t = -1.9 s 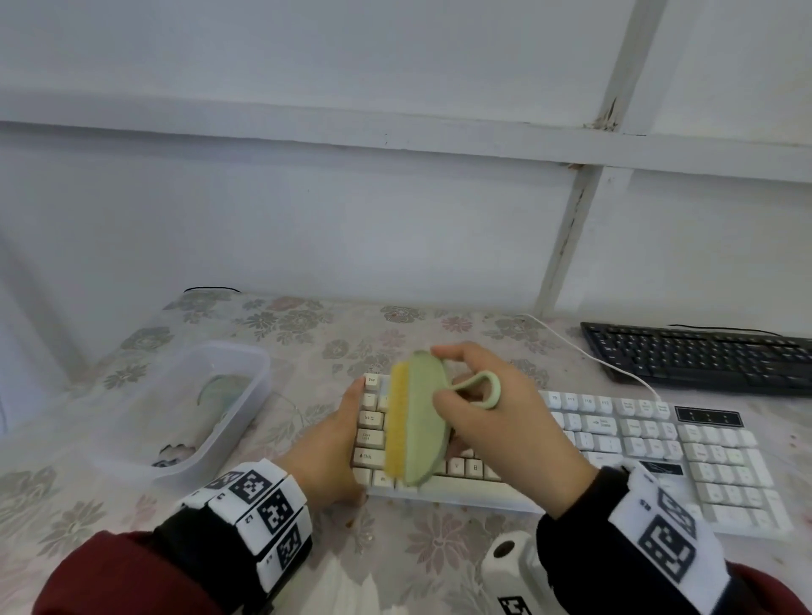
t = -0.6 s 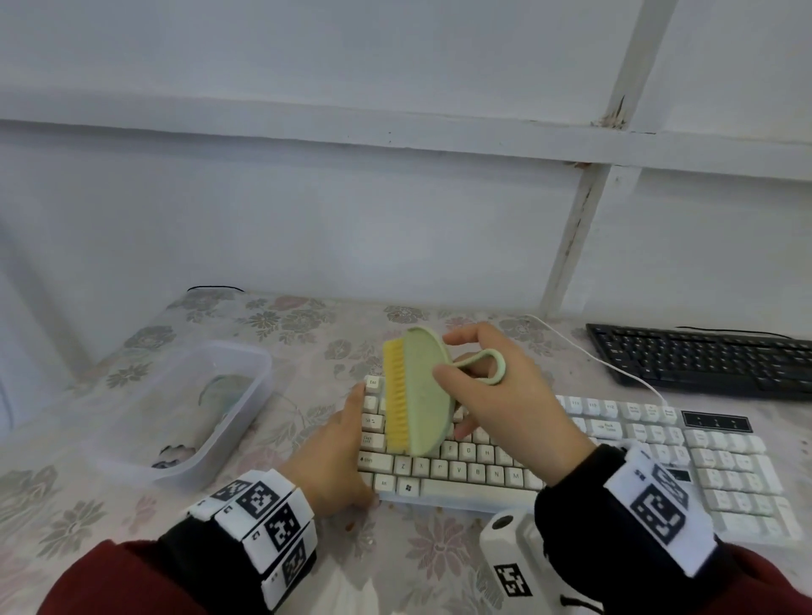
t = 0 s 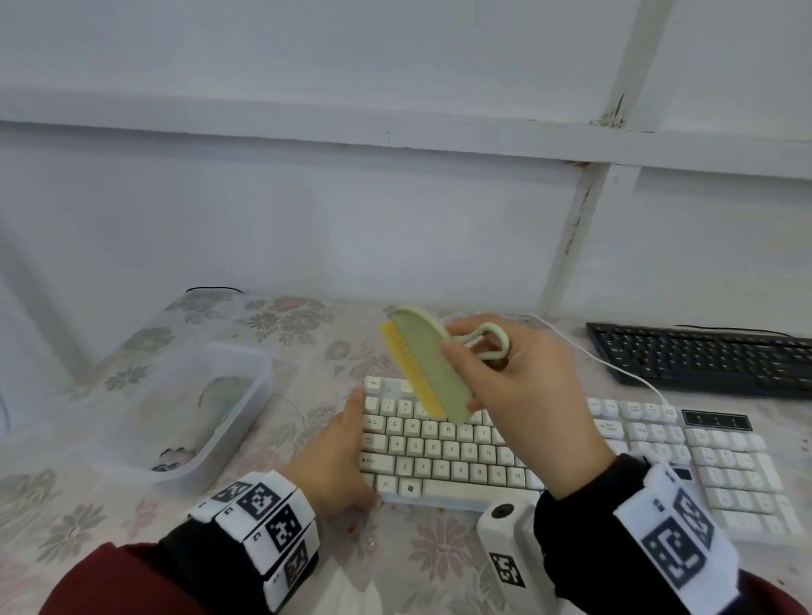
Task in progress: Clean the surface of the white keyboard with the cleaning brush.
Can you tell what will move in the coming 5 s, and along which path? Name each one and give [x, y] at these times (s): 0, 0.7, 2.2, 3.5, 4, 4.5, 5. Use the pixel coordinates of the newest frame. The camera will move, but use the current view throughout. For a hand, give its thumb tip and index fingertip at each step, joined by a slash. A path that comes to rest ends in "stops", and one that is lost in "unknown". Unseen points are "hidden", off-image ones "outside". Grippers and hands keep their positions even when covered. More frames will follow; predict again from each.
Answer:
green cleaning brush with yellow bristles: [431, 363] [416, 451] [417, 387] [524, 391] [618, 403] [622, 401] [672, 404]
left hand: [379, 496]/[373, 382] [380, 493]/[379, 385] [389, 491]/[378, 380] [381, 492]/[377, 374] [396, 488]/[389, 376] [389, 493]/[382, 376] [385, 497]/[379, 375]
right hand: [442, 341]/[433, 339] [432, 418]/[406, 396] [429, 377]/[431, 391] [536, 377]/[536, 385] [628, 388]/[630, 395] [639, 384]/[643, 388] [683, 384]/[688, 386]

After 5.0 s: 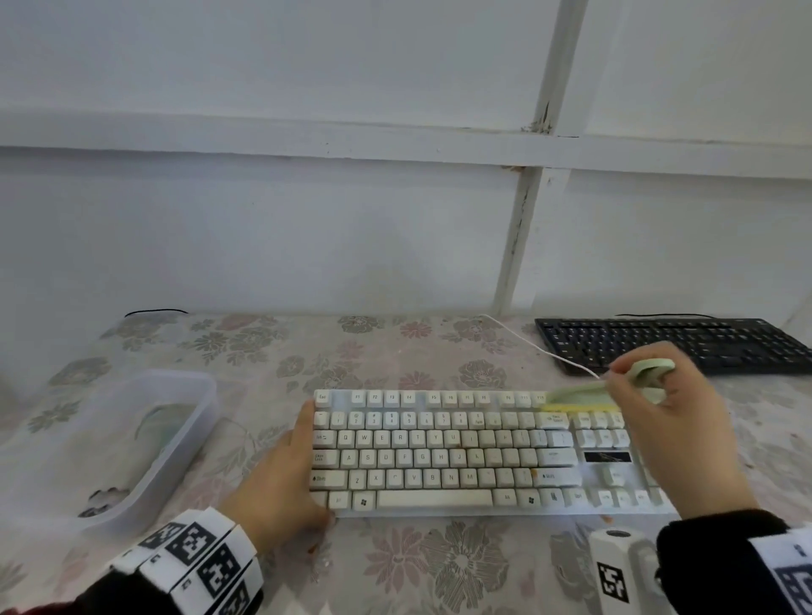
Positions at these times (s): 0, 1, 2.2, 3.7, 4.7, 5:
green cleaning brush with yellow bristles: [599, 393] [658, 395] [329, 413] [435, 401] [489, 411] [526, 413]
left hand: [340, 514]/[328, 389] [342, 517]/[334, 397] [346, 504]/[339, 416] [348, 501]/[342, 392] stops
right hand: [608, 373]/[610, 375] [676, 382]/[676, 381] [332, 410]/[335, 412] [439, 398]/[441, 410] [498, 406]/[502, 416] [541, 406]/[549, 410]

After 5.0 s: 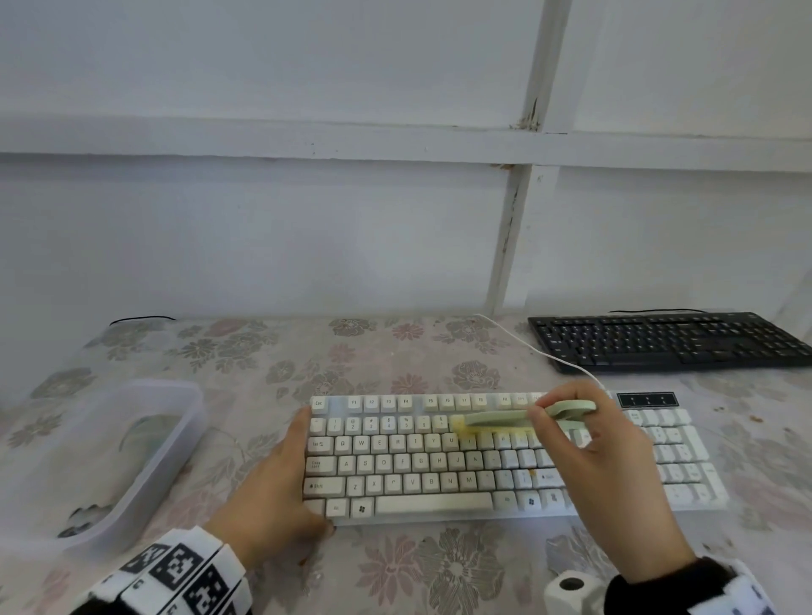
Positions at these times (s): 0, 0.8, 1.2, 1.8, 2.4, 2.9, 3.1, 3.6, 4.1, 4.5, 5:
green cleaning brush with yellow bristles: [518, 417] [575, 419] [602, 418] [680, 415] [710, 418] [536, 421] [383, 438] [365, 444] [383, 446] [443, 432] [462, 454]
right hand: [532, 409]/[540, 414] [588, 409]/[600, 421] [617, 407]/[629, 415] [696, 405]/[707, 411] [738, 404]/[745, 411] [536, 418]/[540, 416] [390, 440]/[394, 428] [376, 439]/[376, 435] [392, 447]/[393, 441] [455, 432]/[451, 423] [469, 455]/[468, 436]

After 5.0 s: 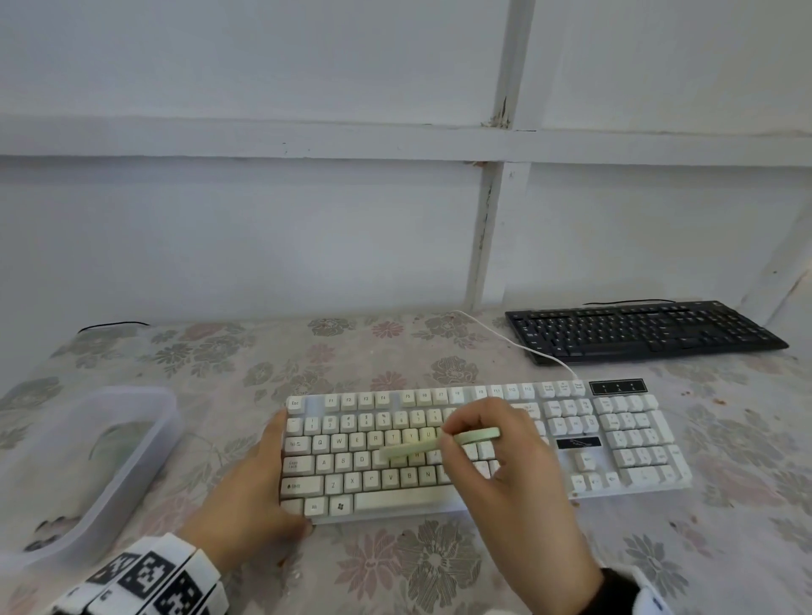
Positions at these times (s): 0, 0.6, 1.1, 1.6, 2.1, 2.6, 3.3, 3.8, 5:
green cleaning brush with yellow bristles: [431, 445] [466, 438] [511, 427] [572, 426] [627, 418] [632, 422] [680, 420] [710, 419] [458, 432]
right hand: [438, 445]/[437, 427] [477, 430]/[474, 435] [529, 415]/[530, 420] [589, 412]/[587, 415] [643, 400]/[639, 399] [648, 412]/[652, 404] [699, 406]/[702, 399] [731, 402]/[731, 397] [454, 433]/[459, 428]

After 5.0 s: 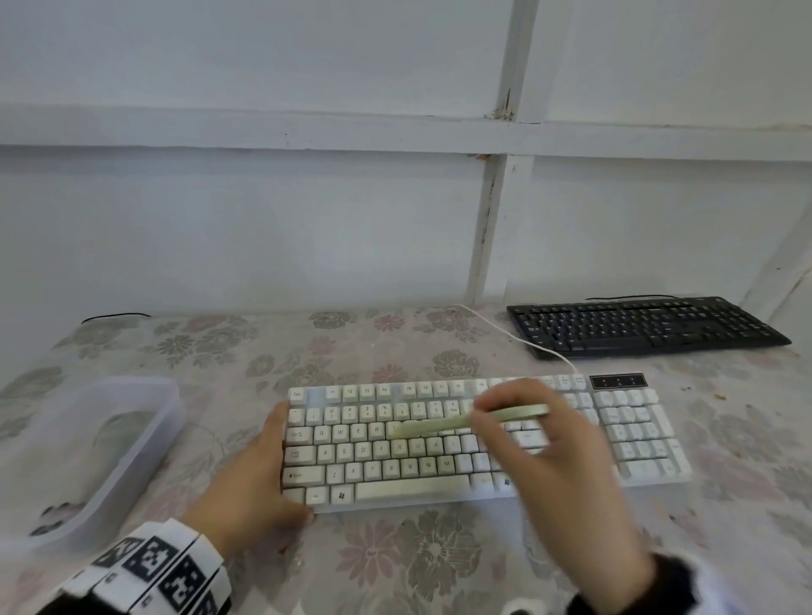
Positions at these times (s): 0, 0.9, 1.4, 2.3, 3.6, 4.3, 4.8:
green cleaning brush with yellow bristles: [459, 422] [317, 453] [335, 457] [462, 446] [591, 434] [683, 430] [686, 432]
left hand: [313, 517]/[317, 401] [319, 502]/[313, 395] [318, 506]/[315, 396] [318, 513]/[314, 394] stops
right hand: [455, 424]/[460, 419] [332, 459]/[335, 431] [343, 463]/[351, 452] [473, 439]/[477, 440] [599, 429]/[606, 431] [698, 420]/[707, 420] [703, 419]/[712, 418]

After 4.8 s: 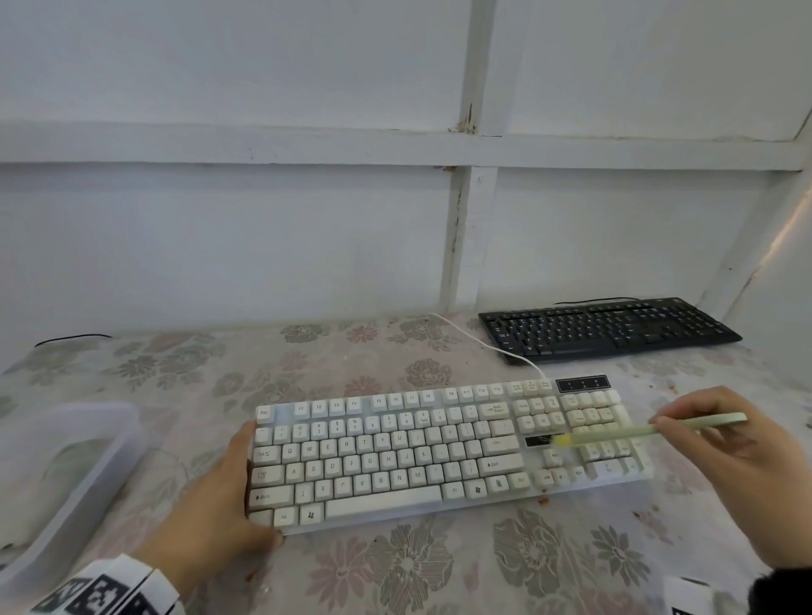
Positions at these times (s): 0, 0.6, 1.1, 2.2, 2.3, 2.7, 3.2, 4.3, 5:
green cleaning brush with yellow bristles: [642, 431] [381, 476] [282, 506] [388, 466] [374, 479] [433, 474] [457, 476] [583, 450] [659, 441]
left hand: [285, 538]/[290, 419] [286, 539]/[285, 418] [303, 509]/[286, 416] [285, 536]/[287, 419] [285, 536]/[287, 419] [288, 535]/[285, 416] [284, 542]/[288, 422] stops
right hand: [657, 418]/[665, 417] [375, 475]/[382, 446] [283, 523]/[303, 505] [390, 459]/[395, 471] [383, 472]/[389, 491] [442, 470]/[445, 459] [469, 472]/[472, 471] [598, 439]/[603, 439] [670, 422]/[675, 417]

